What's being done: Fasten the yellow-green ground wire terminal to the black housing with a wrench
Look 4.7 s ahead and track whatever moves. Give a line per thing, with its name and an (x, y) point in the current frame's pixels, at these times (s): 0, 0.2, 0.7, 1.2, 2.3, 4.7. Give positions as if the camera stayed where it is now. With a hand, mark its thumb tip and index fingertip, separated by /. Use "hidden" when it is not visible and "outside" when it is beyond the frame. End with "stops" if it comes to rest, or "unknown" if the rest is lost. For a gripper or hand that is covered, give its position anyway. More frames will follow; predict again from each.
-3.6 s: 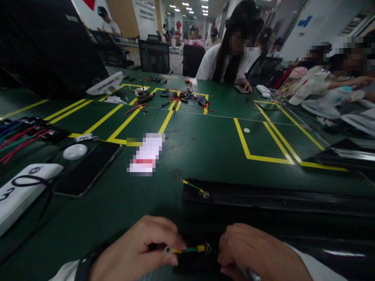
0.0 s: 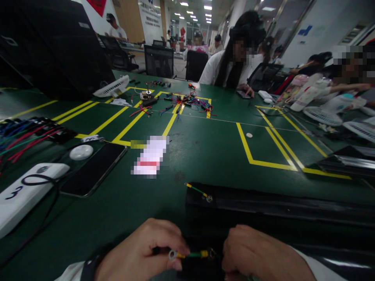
silver open-end wrench: (236, 268) (241, 268) (227, 265) (241, 271) stops
right hand: (236, 266)/outside (232, 263)/(230, 275) outside (233, 272)/outside (233, 266)/(226, 275) (230, 273)/outside

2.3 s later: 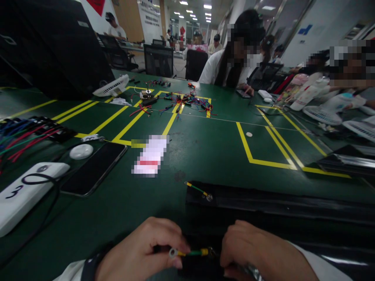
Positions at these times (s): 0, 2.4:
right hand: (233, 264)/(226, 272) (230, 271)/(226, 279)

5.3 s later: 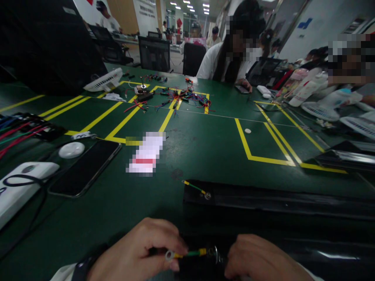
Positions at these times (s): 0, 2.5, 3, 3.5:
silver open-end wrench: (227, 265) (243, 265) (241, 269) (239, 273)
right hand: outside (239, 270)/(234, 276) unknown

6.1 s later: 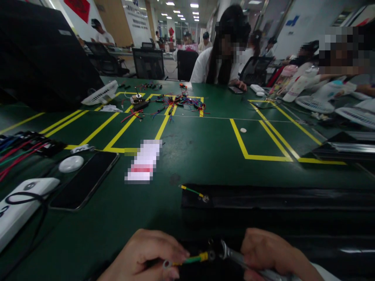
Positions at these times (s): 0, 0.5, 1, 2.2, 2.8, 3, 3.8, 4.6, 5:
silver open-end wrench: hidden hidden (286, 234) (230, 199) (234, 200) (233, 201) (231, 201) (228, 197) (228, 195)
yellow-green ground wire: (190, 260) (186, 253) (186, 256) hidden hidden hidden hidden hidden hidden
left hand: (179, 272)/(186, 265) (171, 264)/(178, 256) (165, 232)/(177, 230) (182, 194)/(193, 191) (179, 202)/(192, 188) (174, 220)/(191, 188) (184, 213)/(190, 186) (185, 210)/(191, 190) (185, 211)/(191, 190)

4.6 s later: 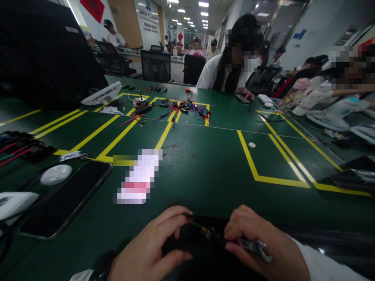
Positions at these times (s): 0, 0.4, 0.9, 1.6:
yellow-green ground wire: (197, 225) (197, 226) (192, 231) (193, 228)
left hand: (184, 252)/(193, 224) (184, 253)/(193, 224) (185, 256)/(192, 223) (182, 228)/(192, 226)

